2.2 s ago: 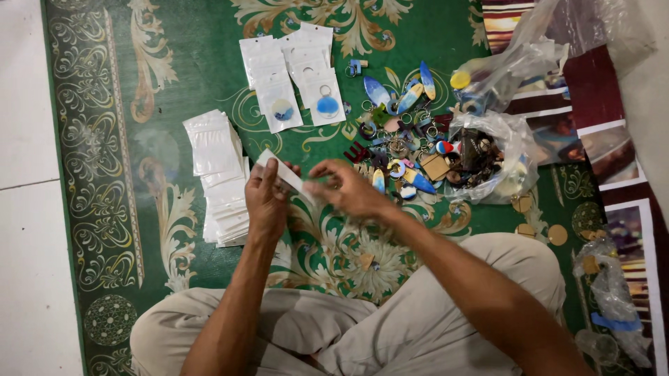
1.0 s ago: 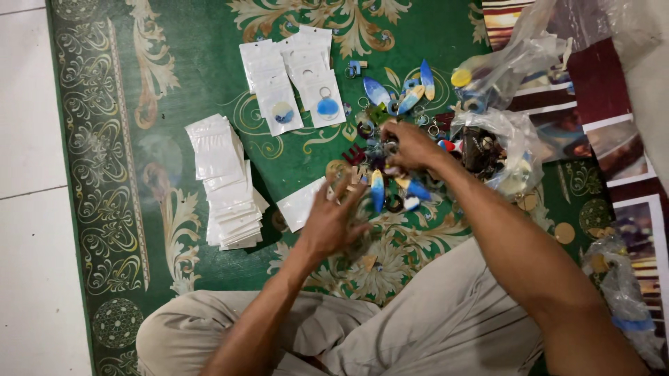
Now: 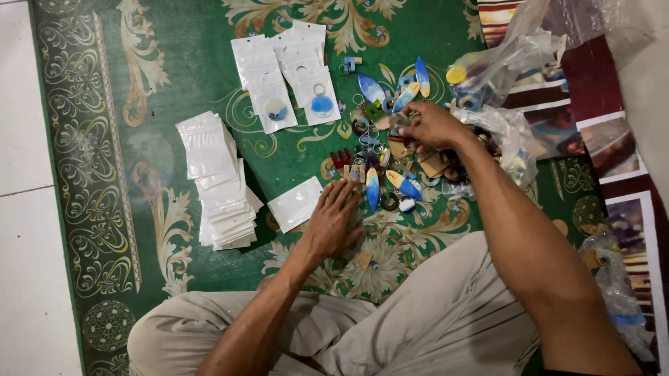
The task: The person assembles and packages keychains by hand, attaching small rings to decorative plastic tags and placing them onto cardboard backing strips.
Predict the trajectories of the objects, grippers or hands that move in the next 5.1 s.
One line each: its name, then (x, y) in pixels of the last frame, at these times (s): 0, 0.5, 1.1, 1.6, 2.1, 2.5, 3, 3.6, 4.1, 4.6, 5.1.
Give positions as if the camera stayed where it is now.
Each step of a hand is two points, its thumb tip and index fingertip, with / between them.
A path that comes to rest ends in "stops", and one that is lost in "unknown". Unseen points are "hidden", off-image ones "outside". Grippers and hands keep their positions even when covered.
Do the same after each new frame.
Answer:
clear plastic bag of colorful keychains: (501, 67) (501, 67) (501, 67) (498, 62) (488, 60) (425, 97) (411, 106) (413, 120) (417, 118) (418, 115) (419, 110)
left hand: (365, 233)/(362, 195) (367, 236)/(362, 200) (361, 235)/(361, 200) (369, 237)/(365, 198) (375, 217)/(368, 190) (360, 193)/(357, 167) (374, 114)/(404, 119) (387, 131)/(382, 135) (374, 130)/(381, 131) (380, 138)/(368, 116) (377, 146)/(384, 115)
right hand: (401, 130)/(400, 120) (427, 169)/(420, 129) (415, 155)/(419, 148) (431, 99)/(433, 94) (467, 85)/(470, 74) (396, 154)/(401, 154) (400, 166)/(409, 160) (425, 145)/(435, 115) (436, 134)/(441, 103) (416, 125)/(425, 111) (406, 124)/(422, 106)

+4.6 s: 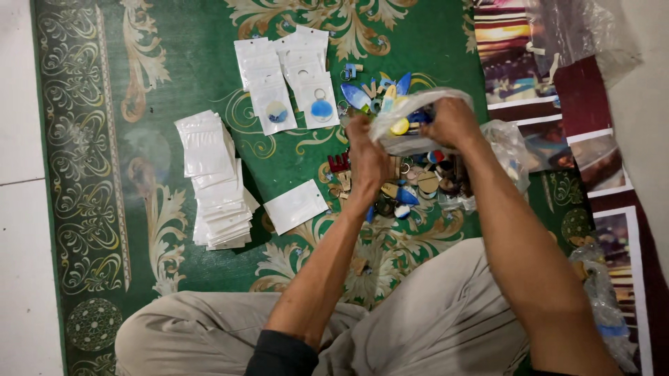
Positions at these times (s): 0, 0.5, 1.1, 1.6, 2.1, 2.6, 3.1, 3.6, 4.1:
clear plastic bag of colorful keychains: (418, 121) (419, 117) (416, 111) (423, 113) (438, 105) (441, 105) (432, 114) (451, 104) (472, 99)
left hand: (379, 143)/(369, 120) (377, 151)/(385, 120) (391, 139)/(375, 109) (394, 148)/(383, 116) (349, 215)/(329, 163) (314, 233)/(294, 179) (304, 229)/(295, 186) (294, 221)/(296, 187) (298, 222)/(297, 187)
right hand: (415, 131)/(424, 118) (406, 130)/(421, 113) (408, 119)/(407, 105) (422, 107)/(422, 104) (450, 92)/(451, 90) (423, 120)/(430, 106) (395, 134)/(419, 112) (421, 124)/(437, 106) (451, 105)/(463, 97)

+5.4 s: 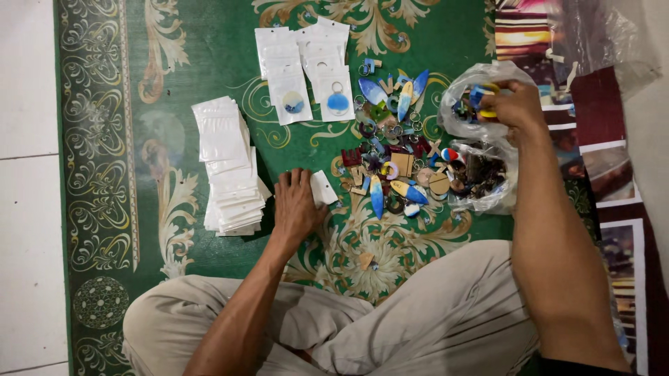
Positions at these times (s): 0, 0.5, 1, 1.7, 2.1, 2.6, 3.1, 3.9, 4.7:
round yellow keychain: (488, 89) (490, 88) (448, 97) (408, 110) (402, 115) (406, 120) (407, 120) (425, 114) (413, 95)
bunch of blue and yellow keychains: (480, 101) (484, 101) (445, 112) (402, 123) (400, 127) (402, 135) (404, 137) stops
left hand: (323, 209)/(310, 177) (330, 212)/(313, 176) (336, 198)/(308, 158) (333, 198)/(306, 159) (330, 199)/(303, 159) (330, 199)/(305, 159) (332, 199)/(307, 159) (331, 198)/(305, 159) (335, 193)/(309, 157)
right hand: (480, 101)/(494, 84) (486, 101)/(489, 87) (457, 114)/(442, 96) (414, 131)/(401, 107) (411, 131)/(396, 109) (417, 142)/(403, 114) (409, 122)/(407, 114) (426, 115)/(433, 114) (416, 101)/(425, 92)

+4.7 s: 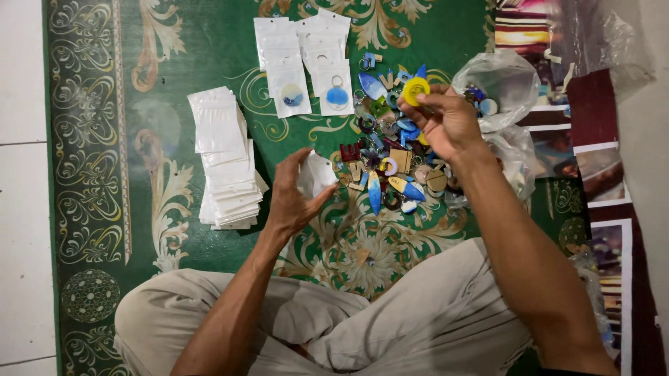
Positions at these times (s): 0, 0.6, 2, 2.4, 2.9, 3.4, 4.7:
small white zip pouch: (316, 175) (314, 172) (312, 196) (313, 193) (328, 193) (339, 199) (324, 178)
round yellow keychain: (416, 91) (395, 95) (344, 155) (350, 155) (351, 148) (350, 152) (339, 166)
left hand: (335, 188)/(309, 151) (337, 186)/(304, 144) (309, 189)/(328, 161) (298, 192)/(326, 153) (345, 217)/(338, 158) (357, 229)/(348, 178) (352, 183)/(317, 147)
right hand: (419, 97)/(428, 88) (402, 103)/(406, 84) (347, 166)/(347, 137) (352, 157)/(352, 151) (351, 148)/(342, 137) (345, 153)/(348, 144) (343, 161)/(344, 149)

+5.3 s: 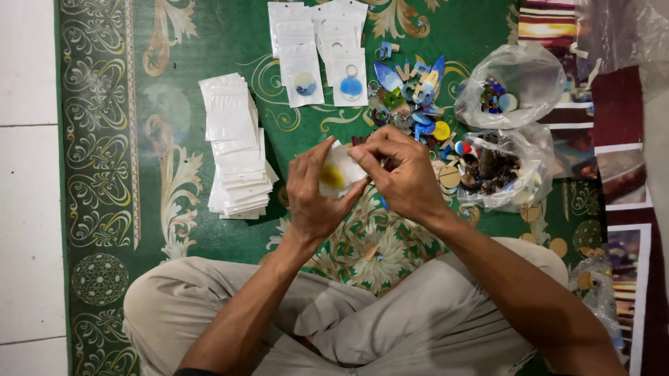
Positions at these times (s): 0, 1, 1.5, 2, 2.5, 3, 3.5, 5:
small white zip pouch: (339, 172) (352, 177) (349, 177) (344, 165) (324, 158) (321, 95) (316, 86) (316, 86)
round yellow keychain: (332, 176) (350, 192) (346, 189) (343, 179) (329, 175) (321, 106) (319, 96) (319, 96)
small white zip pouch: (228, 115) (228, 115) (228, 115) (228, 115) (228, 115) (228, 115) (228, 115) (340, 130)
left hand: (367, 177)/(332, 138) (338, 155)/(341, 153) (344, 163)/(347, 163) (330, 149)/(333, 154) (307, 144)/(311, 146) (332, 154)/(310, 148) (348, 171)/(328, 155) (330, 151)/(322, 140)
right hand: (355, 151)/(352, 153) (357, 159)/(361, 162) (344, 165)/(346, 166) (349, 158)/(359, 163) (336, 167)/(338, 164) (326, 99)/(329, 92) (341, 104)/(342, 95) (398, 125)/(390, 106)

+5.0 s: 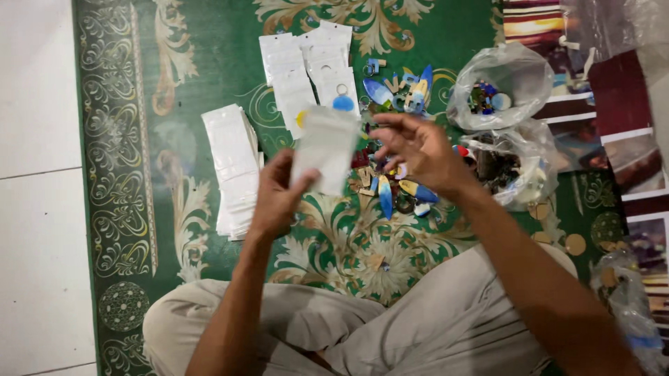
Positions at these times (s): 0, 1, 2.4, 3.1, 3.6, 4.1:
small white zip pouch: (326, 149) (343, 178) (347, 165) (352, 165) (343, 173) (334, 169)
left hand: (319, 170)/(310, 160) (348, 200)/(328, 144) (335, 179)/(340, 176) (346, 178)/(346, 174) (343, 179)/(342, 178) (337, 185)/(337, 189)
right hand: (377, 140)/(371, 122) (359, 176)/(360, 151) (337, 188)/(346, 191) (344, 186)/(343, 190) (339, 191)/(345, 195) (344, 192)/(347, 189)

